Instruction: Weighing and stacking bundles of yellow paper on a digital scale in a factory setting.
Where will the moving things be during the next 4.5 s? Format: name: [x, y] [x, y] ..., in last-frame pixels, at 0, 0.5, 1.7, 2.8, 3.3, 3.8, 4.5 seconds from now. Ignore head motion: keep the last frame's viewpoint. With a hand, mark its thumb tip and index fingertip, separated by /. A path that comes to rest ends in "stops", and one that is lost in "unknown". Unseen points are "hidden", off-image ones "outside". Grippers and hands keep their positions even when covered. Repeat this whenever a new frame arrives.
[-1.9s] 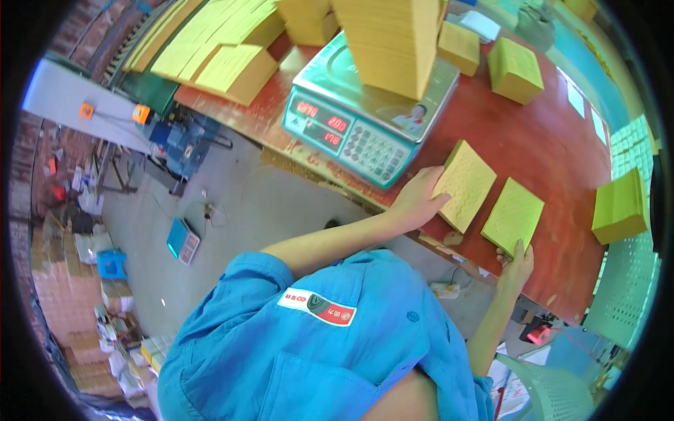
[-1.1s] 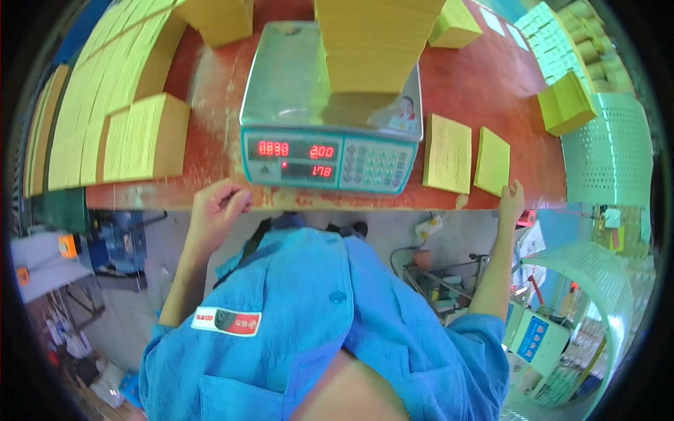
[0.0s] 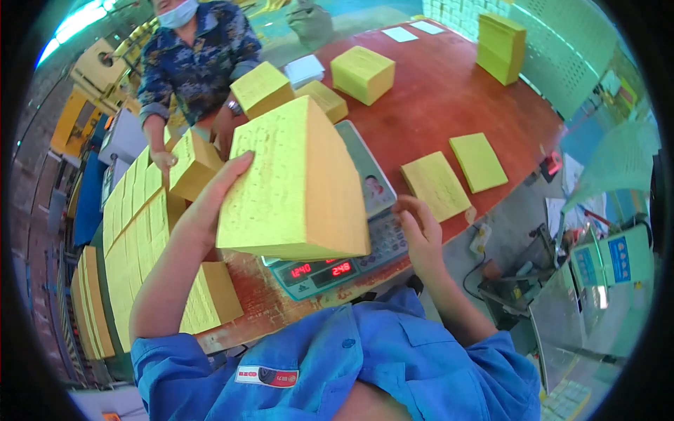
tall stack of yellow paper: [295, 184] [381, 134] [477, 50] stops
bundle of yellow paper: [214, 295] [214, 295] [214, 295] [214, 295] [228, 327] [239, 330] [426, 193]
left hand: [246, 152]/[272, 161] [322, 100]/[343, 97] [441, 56]/[422, 49] [194, 321]/[192, 317] [261, 333]/[228, 312] [228, 345]/[219, 321] [367, 219]/[372, 209]
right hand: [399, 215]/[393, 200] [442, 153]/[427, 153] [501, 101]/[498, 98] [320, 294]/[309, 296] [290, 343]/[281, 334] [270, 349]/[259, 329] [463, 206]/[438, 191]

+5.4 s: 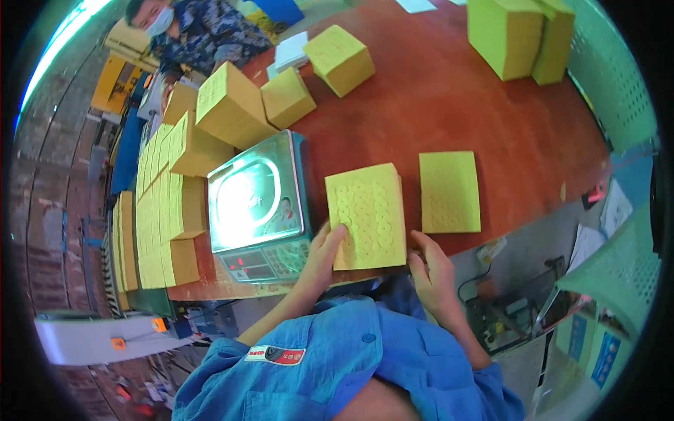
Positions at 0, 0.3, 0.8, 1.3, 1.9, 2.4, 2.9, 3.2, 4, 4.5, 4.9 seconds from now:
bundle of yellow paper: [366, 216] [387, 208] [390, 187] stops
bundle of yellow paper: [187, 208] [187, 208] [187, 208] [189, 213] [216, 280] [199, 256] [229, 200] stops
bundle of yellow paper: hidden hidden hidden [174, 182] [174, 182] [174, 182] [174, 182] [187, 172] [209, 285] [209, 305] [161, 196]
left hand: [339, 228]/[346, 216] [370, 221]/[376, 206] [294, 283]/[309, 250] [177, 216]/[174, 210] [215, 283]/[201, 262] [198, 269]/[204, 247] [198, 231]/[215, 238] [197, 166]/[182, 159] [207, 310]/[207, 301] [204, 318]/[204, 302] [131, 205]/[154, 183]
right hand: [413, 256]/[415, 237] [442, 233]/[436, 218] [493, 201]/[475, 179] [217, 262]/[210, 255] [249, 310]/[250, 305] [209, 303]/[191, 268] [236, 231]/[212, 202] [191, 263]/[175, 240] [208, 276]/[212, 260] [217, 308]/[222, 289] [175, 172]/[193, 171]

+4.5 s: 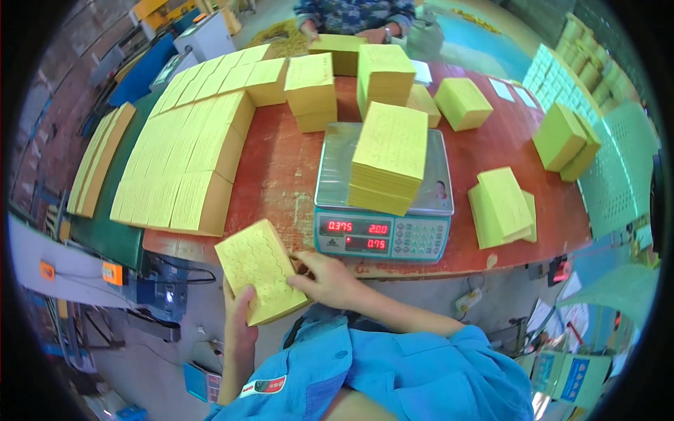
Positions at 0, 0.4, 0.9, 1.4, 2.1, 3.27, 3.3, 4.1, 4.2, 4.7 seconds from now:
bundle of yellow paper: [261, 272] [386, 101] [394, 115] [389, 99] stops
thin sheaf of yellow paper: hidden hidden hidden hidden hidden [518, 190] [518, 185] [532, 184] [503, 185] [514, 203]
left hand: [246, 289]/[239, 268] [355, 74]/[365, 81] [382, 84]/[380, 96] [346, 85]/[364, 101] [334, 118]/[337, 109] [510, 181]/[506, 173] [511, 181]/[507, 173] [483, 215]/[480, 212] [480, 214]/[476, 209] [496, 239]/[509, 213]
right hand: [294, 277]/[298, 254] [437, 97]/[415, 107] [437, 108]/[422, 122] [440, 124]/[429, 125] [437, 140]/[435, 127] [550, 233]/[550, 219] [550, 228]/[551, 213] [561, 198]/[556, 186] [542, 197]/[536, 186] [530, 206]/[531, 197]

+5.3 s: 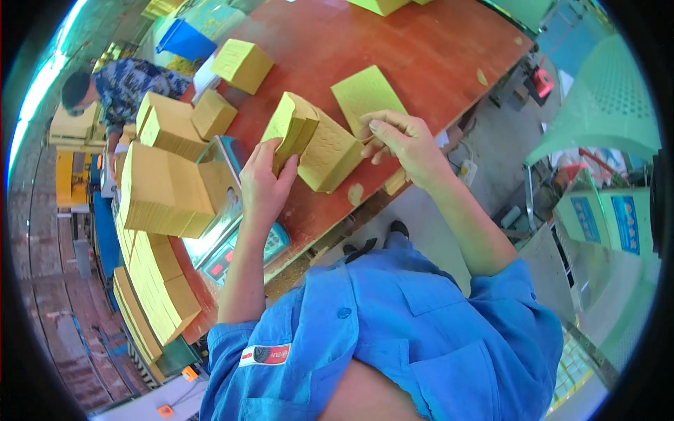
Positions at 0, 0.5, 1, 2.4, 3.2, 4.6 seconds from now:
small bundle of yellow paper: [292, 126] [267, 173] [186, 307] [98, 200] [116, 188] hidden
left hand: [294, 160]/[282, 143] [278, 221]/[234, 188] [197, 316]/[181, 309] [101, 203]/[108, 194] [118, 192]/[126, 187] [161, 282]/[169, 271]
right hand: [373, 125]/[361, 125] [294, 165]/[291, 132] [206, 293]/[187, 284] [98, 169]/[115, 166] [120, 161]/[137, 147] [284, 134]/[278, 133]

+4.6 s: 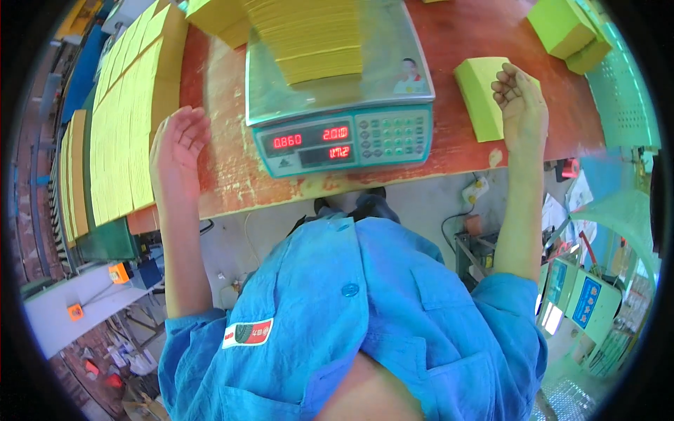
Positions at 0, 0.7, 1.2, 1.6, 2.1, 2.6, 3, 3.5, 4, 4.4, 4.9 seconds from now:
bundle of yellow paper: [316, 47] [316, 47] [316, 47] [316, 47] [316, 47] [316, 47] [316, 47] [316, 47] [316, 47] [316, 47] [260, 53]
thin sheaf of yellow paper: hidden hidden [516, 107] [512, 97] outside outside outside hidden hidden hidden outside
left hand: [171, 122]/[191, 111] [500, 131]/[502, 118] [498, 135]/[503, 129] [480, 94]/[473, 81] unknown
right hand: [518, 77]/[504, 68] [543, 196]/[541, 187] [540, 143]/[520, 133] [540, 126]/[532, 93] unknown

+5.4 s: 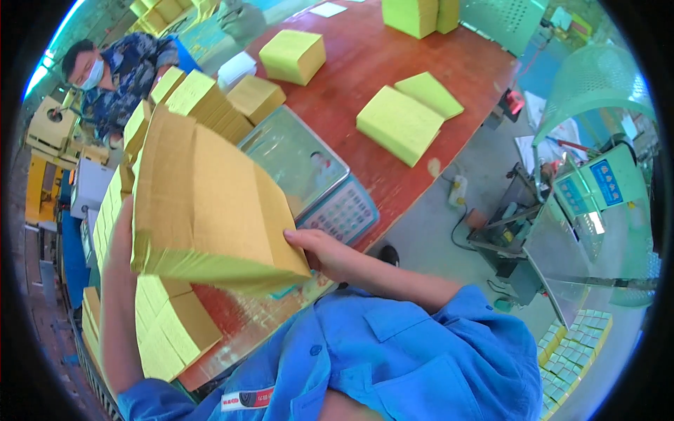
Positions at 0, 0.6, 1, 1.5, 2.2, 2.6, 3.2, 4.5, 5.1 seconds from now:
bundle of yellow paper: [226, 216] [369, 40] [367, 54] [371, 49] [377, 46] [383, 44] [370, 18] [369, 29] [375, 26]
thin sheaf of yellow paper: [145, 189] [285, 53] [324, 66] [332, 59] [330, 51] [335, 49] [328, 3] outside outside
left hand: [134, 197]/[152, 191] [277, 70]/[282, 66] [318, 84]/[310, 66] [337, 43]/[333, 51] [337, 36]/[328, 42] [321, 50]/[328, 52] outside outside outside/[326, 15]
right hand: [288, 231]/[273, 242] [405, 25]/[402, 30] [395, 32]/[400, 41] [389, 25]/[386, 36] [414, 51]/[410, 29] [416, 51]/[414, 32] [406, 26]/[389, 29] [396, 32]/[388, 41] [406, 54]/[413, 39]

